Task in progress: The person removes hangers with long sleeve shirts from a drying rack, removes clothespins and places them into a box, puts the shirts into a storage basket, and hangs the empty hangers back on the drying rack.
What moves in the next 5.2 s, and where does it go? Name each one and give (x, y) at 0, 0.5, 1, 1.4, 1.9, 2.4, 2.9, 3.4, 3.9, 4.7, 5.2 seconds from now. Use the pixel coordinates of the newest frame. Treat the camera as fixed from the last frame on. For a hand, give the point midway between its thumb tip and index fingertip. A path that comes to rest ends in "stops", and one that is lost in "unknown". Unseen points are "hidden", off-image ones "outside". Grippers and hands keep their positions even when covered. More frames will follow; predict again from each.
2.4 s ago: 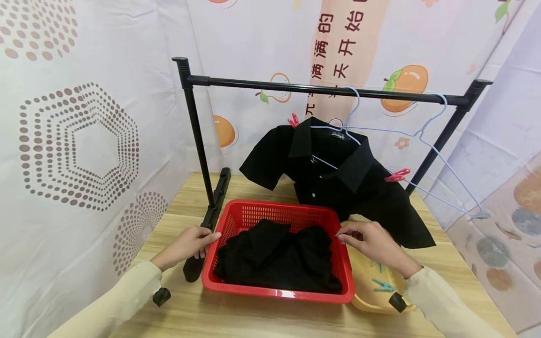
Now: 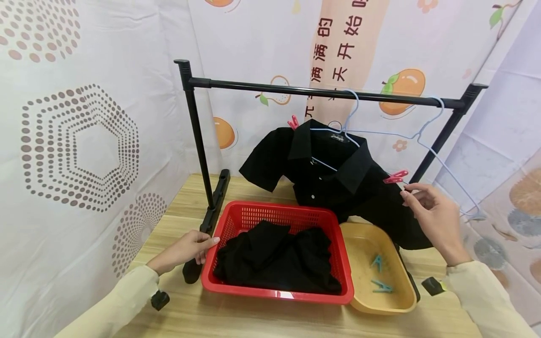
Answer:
black collared shirt: (338, 185) (338, 185) (337, 185) (338, 186) (346, 179) (331, 185) (306, 189) (296, 189) (287, 208) (282, 236) (276, 238)
light blue wire hanger: (342, 133) (342, 133) (342, 133) (341, 134) (353, 120) (336, 125) (308, 133) (301, 130) (294, 154) (286, 195) (277, 216)
red clothespin: (396, 177) (396, 177) (395, 178) (399, 176) (418, 164) (409, 166) (379, 169) (374, 168) (371, 190) (355, 224) (345, 237)
red clothespin: (293, 122) (293, 122) (293, 123) (294, 125) (300, 112) (279, 122) (246, 132) (232, 125) (224, 156) (222, 203) (217, 229)
right hand: (404, 193) (400, 196) (397, 195) (401, 189) (419, 175) (410, 177) (380, 181) (371, 180) (368, 202) (355, 237) (345, 250)

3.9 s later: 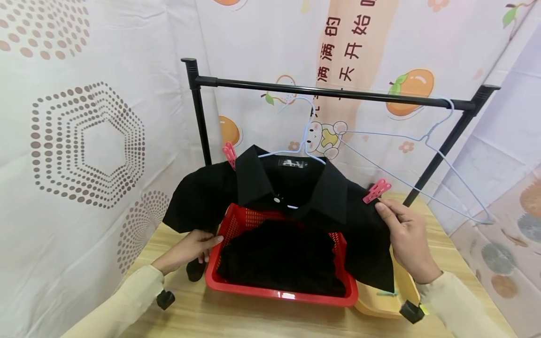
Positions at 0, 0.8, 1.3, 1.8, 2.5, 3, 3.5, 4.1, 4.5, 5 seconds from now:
black collared shirt: (292, 208) (286, 236) (280, 238) stops
light blue wire hanger: (300, 154) (291, 195) (282, 216) (281, 219) stops
red clothespin: (377, 192) (360, 225) (350, 239) (345, 242) stops
red clothespin: (230, 155) (226, 202) (221, 228) stops
right hand: (375, 204) (360, 239) (350, 251) (345, 255) (347, 255) (347, 253) (342, 241) (345, 240) stops

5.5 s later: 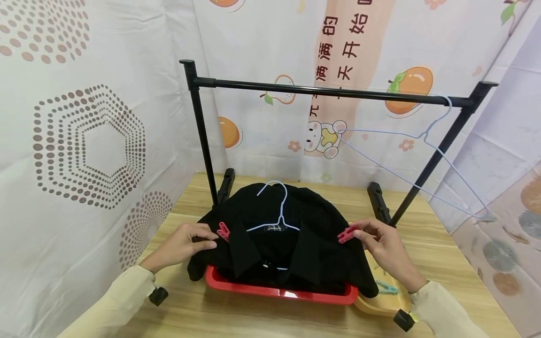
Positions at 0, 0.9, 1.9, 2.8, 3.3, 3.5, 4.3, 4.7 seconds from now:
red clothespin: (347, 234) (352, 228) (370, 225) (387, 229) (392, 233) (390, 237) (381, 253) (376, 251)
right hand: (353, 230) (356, 228) (377, 224) (393, 228) (395, 233) (392, 237) (385, 246) (381, 240)

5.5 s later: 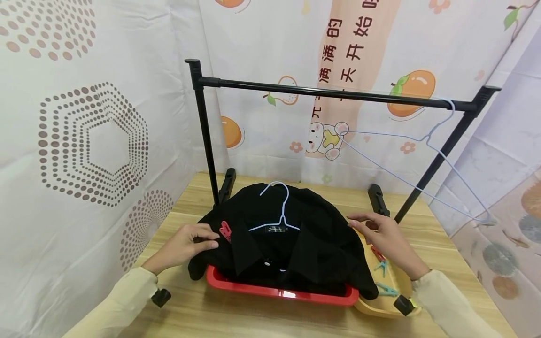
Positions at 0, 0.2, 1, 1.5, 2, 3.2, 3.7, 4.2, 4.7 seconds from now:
black collared shirt: (281, 239) (281, 239) (282, 240) (281, 242) (280, 250) (298, 236) stops
light blue wire hanger: (283, 223) (283, 223) (283, 223) (280, 222) (286, 203) (287, 223) stops
right hand: (351, 223) (344, 222) (308, 222) (277, 223) (247, 228) (216, 241) (216, 240) (217, 234) (218, 233)

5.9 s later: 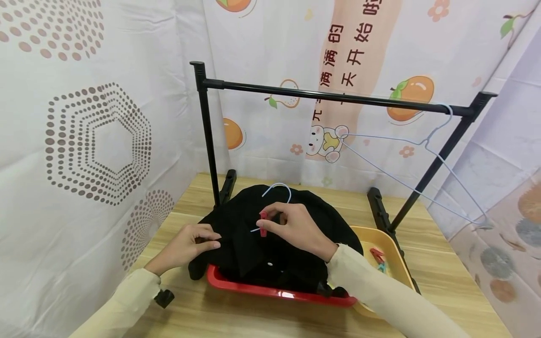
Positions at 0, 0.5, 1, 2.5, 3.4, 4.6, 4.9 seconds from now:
light blue wire hanger: (288, 201) (272, 226) (282, 224) stops
red clothespin: (263, 224) (279, 222) (289, 222) (332, 220) (355, 230) (377, 247) (377, 252)
right hand: (257, 222) (274, 219) (285, 218) (333, 214) (359, 224) (377, 244) (373, 251)

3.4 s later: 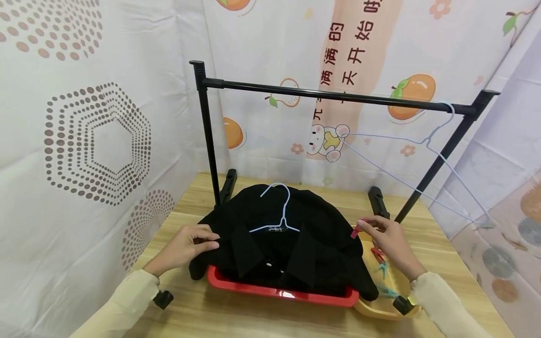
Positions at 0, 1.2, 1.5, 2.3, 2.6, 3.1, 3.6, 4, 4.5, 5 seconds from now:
light blue wire hanger: (283, 225) (282, 226) (282, 226) (283, 226) (283, 225) (281, 224) (280, 219) (274, 214) (263, 213) (256, 214)
red clothespin: (356, 230) (378, 247) (378, 252) (373, 261) (373, 261) hidden hidden hidden hidden hidden
left hand: (216, 246) (216, 246) (215, 246) (216, 245) (216, 245) (214, 241) (213, 241) (218, 235) (238, 223) (240, 220)
right hand: (360, 224) (378, 244) (374, 251) (372, 247) (366, 240) (344, 256) (346, 255) (342, 249) (332, 245) (324, 244)

